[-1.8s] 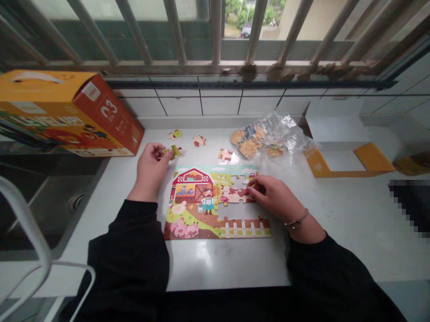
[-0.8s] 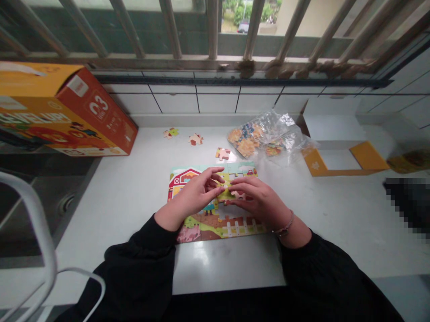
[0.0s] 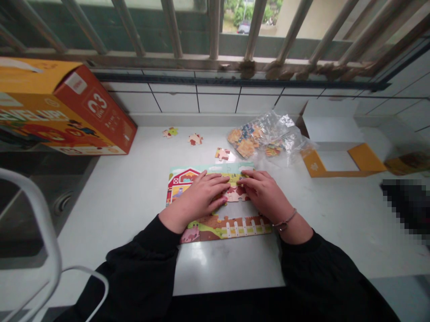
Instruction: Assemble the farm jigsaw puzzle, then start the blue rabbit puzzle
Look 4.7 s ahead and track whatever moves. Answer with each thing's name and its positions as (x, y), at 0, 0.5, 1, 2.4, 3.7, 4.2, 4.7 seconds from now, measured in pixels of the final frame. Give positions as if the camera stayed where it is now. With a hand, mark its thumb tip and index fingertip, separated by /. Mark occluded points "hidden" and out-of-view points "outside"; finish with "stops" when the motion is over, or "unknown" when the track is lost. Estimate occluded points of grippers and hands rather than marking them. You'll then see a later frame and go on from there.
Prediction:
pink and brown cow puzzle piece: (222, 154) (222, 154) (221, 152) (226, 204) (241, 209) stops
left hand: (225, 199)/(233, 190) (207, 177)/(210, 175) (195, 172)/(196, 173) stops
right hand: (246, 184)/(237, 185) (234, 172)/(231, 166) (225, 156)/(222, 148) (229, 214)/(220, 203) (240, 200)/(242, 203) (240, 194)/(231, 197) (242, 221)/(246, 212)

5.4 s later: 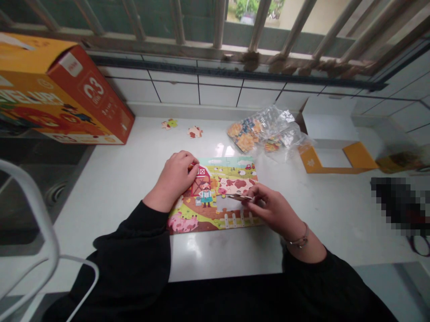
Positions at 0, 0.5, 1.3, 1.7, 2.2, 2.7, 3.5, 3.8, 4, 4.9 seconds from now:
pink and brown cow puzzle piece: (240, 198) (242, 197) (254, 200) stops
green puzzle piece with cow patch: (169, 123) (169, 123) (169, 123) (169, 123) (169, 123) (169, 123) (169, 123) (169, 123) (173, 123) (182, 129)
left hand: (196, 166)/(198, 168) (197, 166)/(198, 168) (197, 166)/(198, 167) (198, 166)/(198, 167) (197, 166)/(198, 167) (198, 166)/(198, 167) (195, 164)/(196, 164) (180, 137)/(176, 131) (183, 135)/(173, 126) (200, 138)/(198, 132)
right hand: (245, 203)/(250, 203) (242, 191)/(239, 190) (258, 192)/(256, 192) (258, 201)/(259, 196) (257, 205)/(257, 198) (251, 206)/(247, 193) (256, 196)/(252, 196) (253, 201)/(244, 193) (257, 199)/(247, 193) (252, 202)/(248, 195)

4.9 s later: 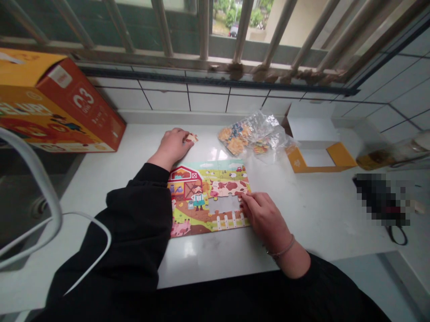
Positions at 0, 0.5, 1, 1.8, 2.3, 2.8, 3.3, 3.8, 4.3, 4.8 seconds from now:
green puzzle piece with cow patch: (174, 135) (179, 138) (181, 141) (197, 147) hidden hidden hidden hidden hidden hidden
cream and brown spotted puzzle piece: (191, 138) (190, 139) (199, 146) stops
left hand: (192, 143)/(190, 137) (190, 143)/(178, 135) (189, 145)/(176, 137) (202, 154)/(197, 155) (246, 223)/(247, 218) (240, 219)/(245, 214) (241, 220)/(243, 216) (241, 220)/(242, 218) (241, 221)/(243, 215) (241, 220)/(241, 214)
right hand: (244, 204)/(240, 197) (244, 210)/(236, 196) (251, 203)/(248, 196) (256, 201)/(248, 192) (252, 202)/(248, 195) (247, 205)/(247, 195) (251, 203)/(245, 194) (253, 202)/(247, 196) (253, 203)/(246, 195) (255, 201)/(251, 198)

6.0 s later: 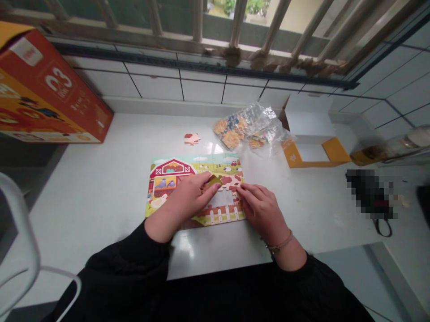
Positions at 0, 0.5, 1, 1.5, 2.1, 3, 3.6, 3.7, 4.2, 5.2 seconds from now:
green puzzle piece with cow patch: (213, 182) (194, 177) (190, 165) (197, 163) (206, 180) (205, 199) (208, 198) hidden hidden hidden
cream and brown spotted puzzle piece: (192, 139) (192, 139) (191, 141) (224, 160) (228, 164) (234, 171) (233, 169) (234, 170) (233, 172) (222, 193)
left hand: (219, 185)/(210, 191) (196, 173)/(194, 172) (192, 172)/(191, 167) (195, 166)/(197, 167) (213, 182)/(211, 181) (201, 189)/(201, 187) (212, 203)/(214, 201) (215, 219)/(220, 209) (208, 222)/(216, 209) (208, 217)/(210, 208)
right hand: (244, 199)/(235, 190) (223, 170)/(217, 164) (194, 147)/(191, 134) (226, 158)/(226, 153) (216, 189)/(212, 171) (210, 209)/(208, 206) (239, 178)/(239, 170) (236, 180)/(236, 167) (233, 179)/(236, 168) (218, 194)/(216, 188)

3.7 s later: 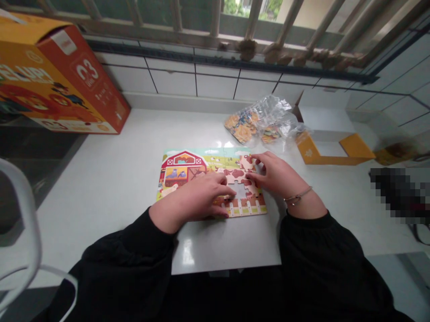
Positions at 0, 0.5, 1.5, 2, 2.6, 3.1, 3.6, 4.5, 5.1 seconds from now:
cream and brown spotted puzzle piece: (246, 163) (245, 165) (233, 184) (234, 188) (236, 189) (201, 138) stops
farm jigsaw puzzle: (210, 182) (210, 182) (210, 182) (210, 182) (210, 182) (210, 182) (208, 181) (194, 157) (178, 136)
clear bag of orange and blue puzzle pieces: (249, 121) (249, 121) (249, 121) (249, 121) (249, 121) (249, 121) (249, 121) (254, 125) (248, 135)
left hand: (226, 212)/(231, 202) (218, 215)/(226, 202) (219, 209)/(221, 199) (219, 210)/(219, 198) (222, 209)/(224, 199) (221, 210)/(226, 199) (227, 214)/(231, 174) (211, 180)/(219, 167) (196, 156)/(199, 148)
right hand: (247, 173)/(248, 160) (244, 173)/(247, 161) (230, 185)/(227, 180) (230, 188)/(228, 185) (238, 196)/(234, 185) (241, 179)/(239, 177) (244, 162)/(250, 144) (260, 136)/(255, 122) (260, 140)/(249, 129)

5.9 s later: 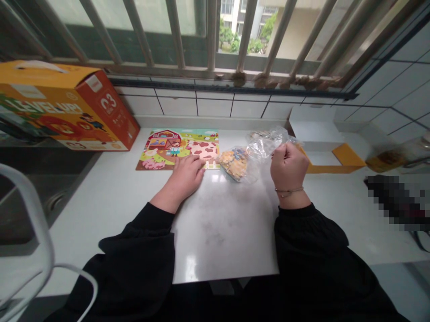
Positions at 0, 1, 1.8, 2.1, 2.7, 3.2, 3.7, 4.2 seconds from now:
clear bag of orange and blue puzzle pieces: (242, 163) (236, 170) (222, 167) (222, 171) (226, 182) (228, 183) (224, 179) (227, 191)
left hand: (202, 170)/(205, 164) (214, 168)/(213, 170) (195, 162)/(194, 167) (201, 161)/(200, 166) (214, 166)/(211, 172) (214, 164)/(211, 164) (201, 159)/(198, 161) (217, 164)/(215, 167)
right hand: (281, 146)/(277, 159) (285, 147)/(271, 166) (268, 148)/(254, 158) (244, 167)/(248, 180) (225, 175)/(226, 181) (227, 177)/(221, 172) (246, 165)/(242, 167) (229, 179)/(228, 162)

